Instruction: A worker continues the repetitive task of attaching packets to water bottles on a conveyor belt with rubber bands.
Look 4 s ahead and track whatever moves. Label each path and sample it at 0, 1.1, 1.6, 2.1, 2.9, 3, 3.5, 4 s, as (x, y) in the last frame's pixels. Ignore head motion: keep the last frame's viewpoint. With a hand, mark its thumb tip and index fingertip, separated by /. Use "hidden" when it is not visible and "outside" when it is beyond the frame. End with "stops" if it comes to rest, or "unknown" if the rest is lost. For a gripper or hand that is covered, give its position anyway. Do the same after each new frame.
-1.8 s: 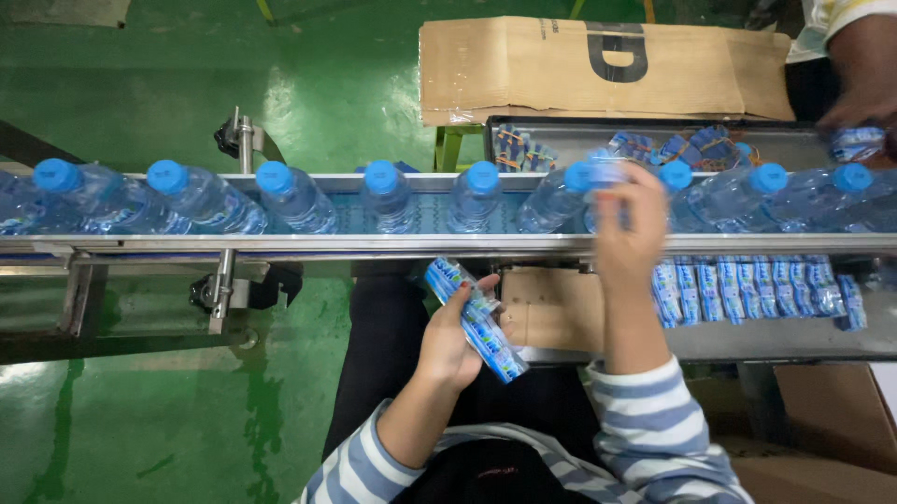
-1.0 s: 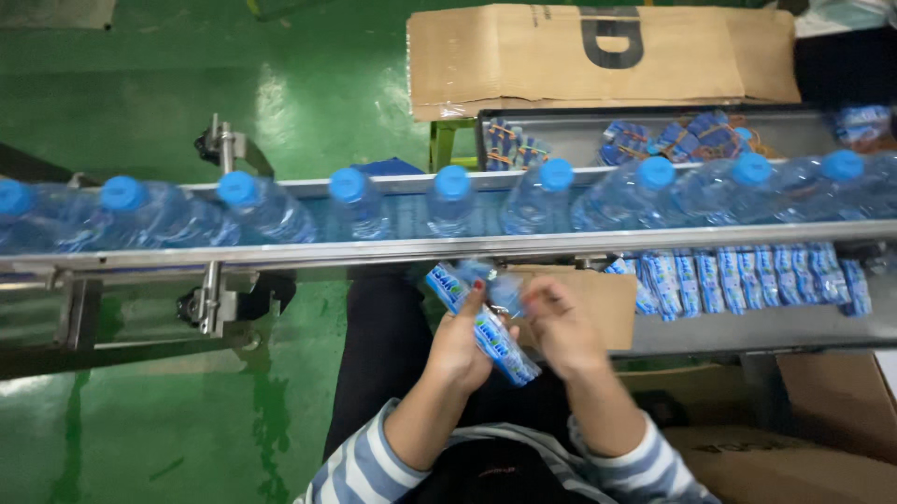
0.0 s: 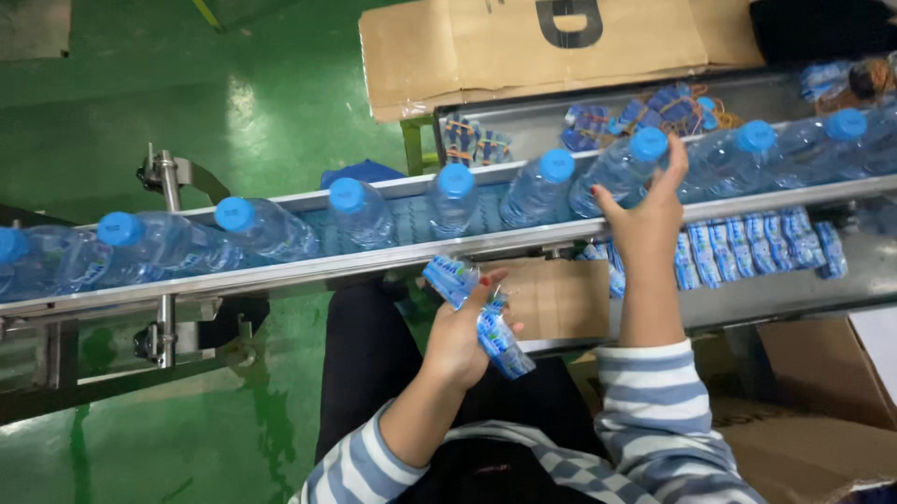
bunch of blue label packets: (481, 316) (505, 301) (494, 302) (480, 308) (479, 307) (475, 306) (445, 310) (438, 313)
blue label packet: hidden hidden (514, 280) (550, 191) hidden hidden hidden hidden
blue label packet: hidden hidden hidden hidden (553, 160) (524, 186) hidden hidden
left hand: (487, 284)/(503, 280) (520, 280)/(529, 276) (509, 276)/(516, 281) (484, 277)/(502, 268) (483, 274)/(501, 264) (480, 271)/(496, 264) (452, 268)/(469, 260) (418, 278)/(447, 259)
right hand: (600, 197)/(680, 142) (563, 198)/(640, 150) (528, 289)/(531, 280) (521, 200)/(580, 180) (562, 178)/(572, 199) (510, 197)/(550, 202) (451, 242)/(511, 174) (539, 235)/(532, 234)

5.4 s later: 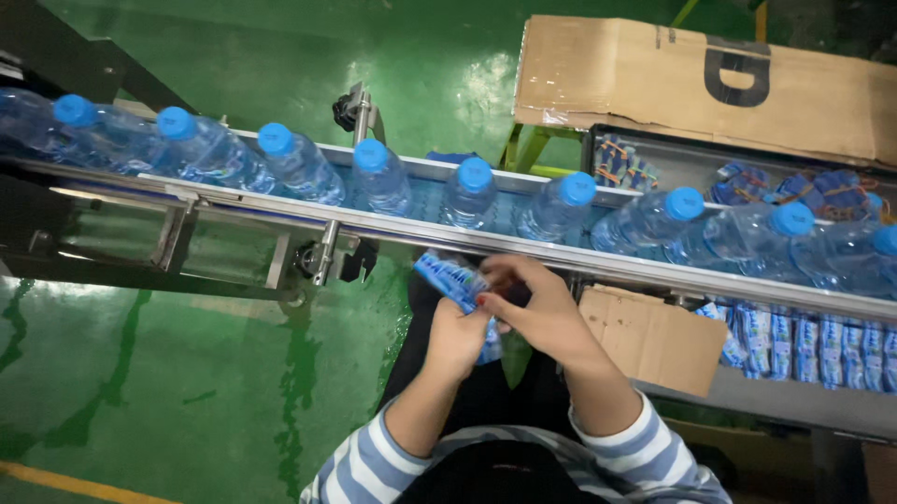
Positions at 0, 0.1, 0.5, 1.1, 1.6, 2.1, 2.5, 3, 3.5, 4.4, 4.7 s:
bunch of blue label packets: (460, 297) (463, 300) (459, 308) (419, 310) (346, 322) (358, 315) (448, 322) (476, 325) (525, 328) (539, 303) (584, 349)
blue label packet: hidden hidden (525, 250) (456, 260) (359, 174) hidden hidden hidden hidden hidden hidden
blue label packet: hidden hidden hidden hidden hidden hidden (533, 299) outside outside hidden hidden
left hand: (504, 300)/(510, 305) (508, 304)/(509, 311) (473, 300)/(491, 299) (409, 278)/(425, 278) (331, 306)/(355, 290) (362, 301)/(370, 294) (433, 291)/(456, 291) (469, 302)/(488, 302) (521, 304)/(542, 307) (557, 325)/(576, 325) (592, 383)/(589, 388)
right hand: (477, 305)/(483, 273) (483, 310)/(483, 295) (527, 269)/(518, 269) (480, 257)/(479, 267) (348, 193)/(377, 126) (360, 331)/(364, 292) (559, 302)/(556, 295) outside outside (651, 379)/(654, 369) (601, 361)/(600, 355)

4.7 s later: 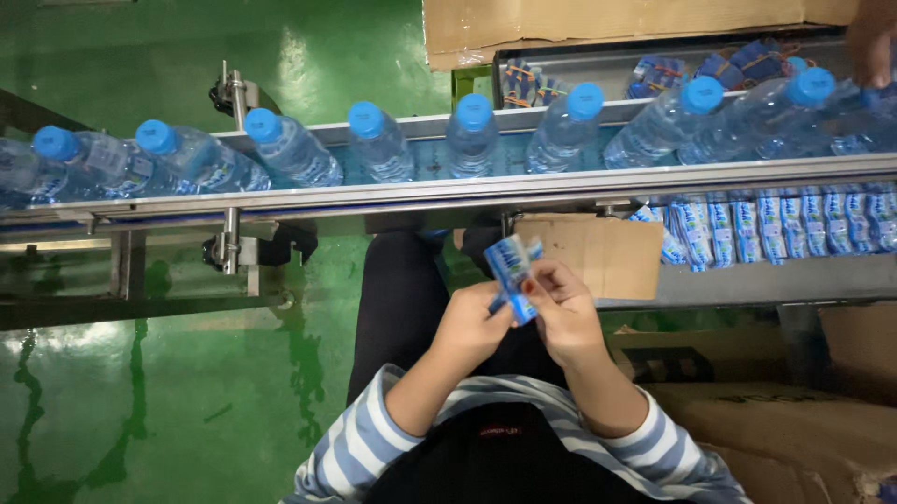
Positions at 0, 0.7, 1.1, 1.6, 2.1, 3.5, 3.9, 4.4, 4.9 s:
bunch of blue label packets: (512, 280) (511, 270) (525, 273) (513, 272) (461, 265) (323, 290) (370, 276) (352, 258) (290, 275)
blue label packet: hidden hidden hidden hidden hidden hidden (397, 239) (364, 216) (285, 73)
left hand: (523, 311)/(521, 316) (487, 246)/(513, 237) (504, 247)/(519, 246) (509, 249)/(520, 239) (474, 256)/(467, 247) (314, 268)/(327, 260) (361, 249)/(366, 249) (353, 234)/(360, 234) (299, 254)/(298, 247)
right hand: (530, 287)/(529, 282) (532, 286)/(537, 284) (580, 289)/(574, 283) (527, 303)/(549, 280) (502, 281)/(509, 265) (274, 200)/(287, 112) (419, 244)/(416, 243) (391, 238)/(388, 225) (311, 67)/(334, 87)

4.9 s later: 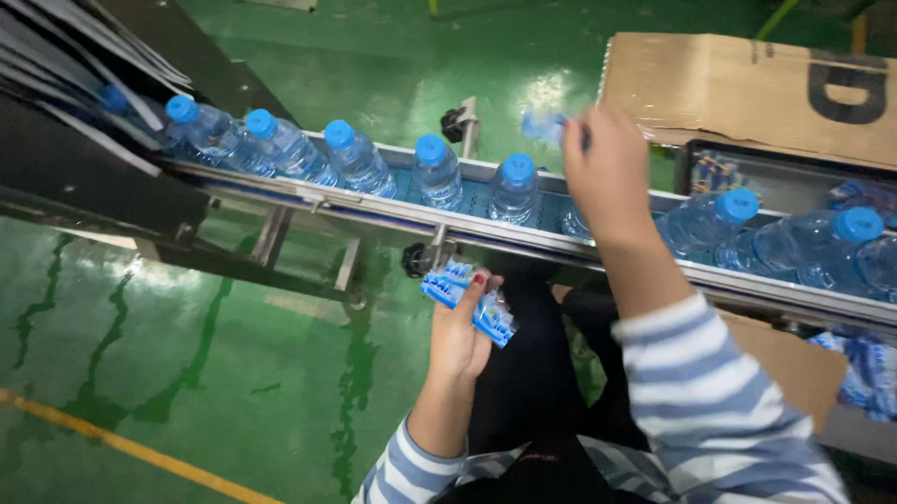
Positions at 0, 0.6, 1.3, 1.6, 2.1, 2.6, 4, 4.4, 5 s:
bunch of blue label packets: (469, 301) (410, 290) (411, 268) (390, 271) (385, 258) (376, 277) (322, 334) (360, 302) (404, 300)
blue label packet: (544, 127) (438, 178) hidden hidden hidden hidden hidden hidden hidden
blue label packet: hidden hidden (451, 129) (411, 170) hidden hidden hidden hidden hidden
blue label packet: hidden hidden hidden hidden hidden (346, 152) (226, 146) hidden hidden
left hand: (486, 284)/(482, 277) (419, 274)/(413, 268) (402, 249)/(420, 230) (382, 250)/(397, 236) (378, 233)/(388, 231) (354, 254)/(376, 246) (305, 321)/(319, 302) (364, 281)/(366, 276) (389, 281)/(409, 262)
right hand: (572, 128)/(582, 149) (427, 207)/(452, 141) (460, 157)/(469, 172) (404, 194)/(424, 138) (403, 257)/(405, 259) (371, 150)/(387, 155) (237, 180)/(231, 94) (368, 310)/(367, 290) (421, 177)/(438, 168)

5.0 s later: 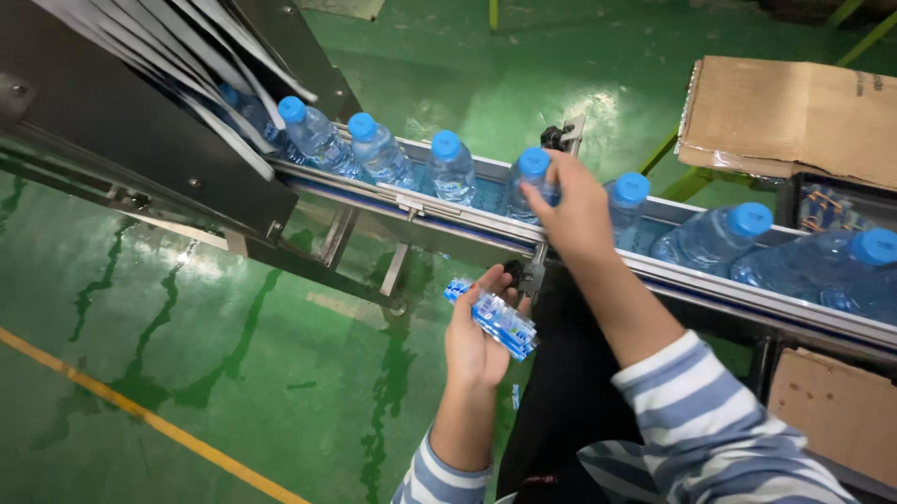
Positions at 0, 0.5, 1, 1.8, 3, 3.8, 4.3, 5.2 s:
bunch of blue label packets: (493, 318) (468, 331) (452, 337) (505, 292) (475, 278) (419, 304) (494, 297) (520, 310)
blue label packet: hidden hidden hidden (598, 236) (503, 159) hidden hidden hidden
left hand: (481, 297)/(500, 279) (459, 313)/(473, 290) (443, 315)/(455, 297) (492, 259)/(506, 267) (463, 259)/(487, 239) (402, 286)/(415, 272) (519, 278)/(517, 279) (510, 290)/(532, 275)
right hand: (528, 195)/(549, 188) (444, 211)/(472, 117) (392, 219)/(437, 125) (625, 234)/(618, 249) (495, 182)/(520, 183) (404, 208)/(441, 118) (532, 311)/(528, 284) (623, 153)/(628, 172)

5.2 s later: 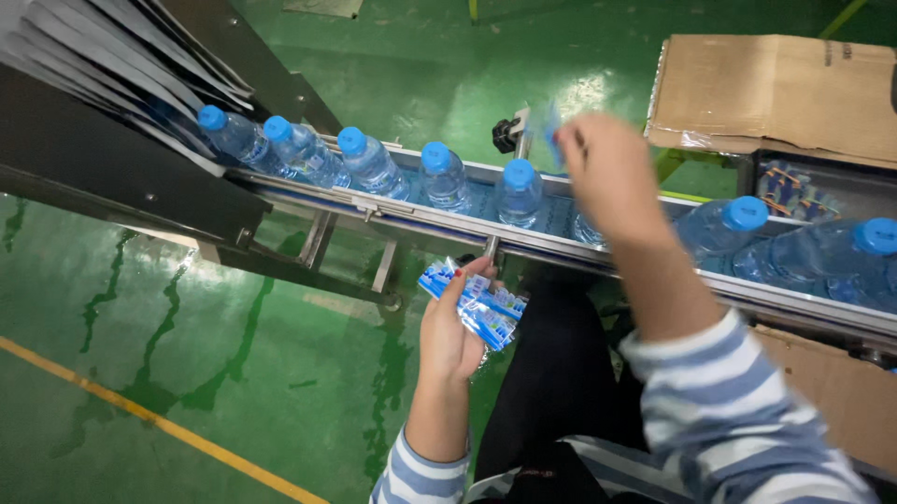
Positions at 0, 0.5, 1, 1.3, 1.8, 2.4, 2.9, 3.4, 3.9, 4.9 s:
bunch of blue label packets: (474, 302) (446, 306) (429, 310) (419, 315) (317, 147) hidden hidden (442, 228) (447, 158) (811, 421)
clear water bottle with blue cap: hidden (328, 178) (328, 178) (328, 178) (311, 152) (565, 333) (823, 350) (812, 346) stops
clear water bottle with blue cap: hidden (490, 210) (490, 210) (490, 210) (490, 210) (784, 369) (876, 369) outside stops
blue label packet: (554, 136) (458, 131) (397, 145) (372, 138) (513, 136) hidden hidden hidden hidden hidden
left hand: (462, 283)/(485, 268) (433, 287)/(455, 274) (418, 295)/(437, 281) (408, 299)/(424, 285) (366, 155)/(310, 139) (476, 330)/(429, 302) (829, 377)/(812, 330) (494, 211)/(455, 204) (467, 170)/(447, 156) (822, 459)/(803, 421)
right hand: (561, 143)/(569, 161) (469, 132)/(486, 152) (403, 160)/(421, 151) (378, 157)/(377, 134) (481, 164)/(486, 128) (782, 383)/(854, 386) (849, 372)/outside outside outside outside

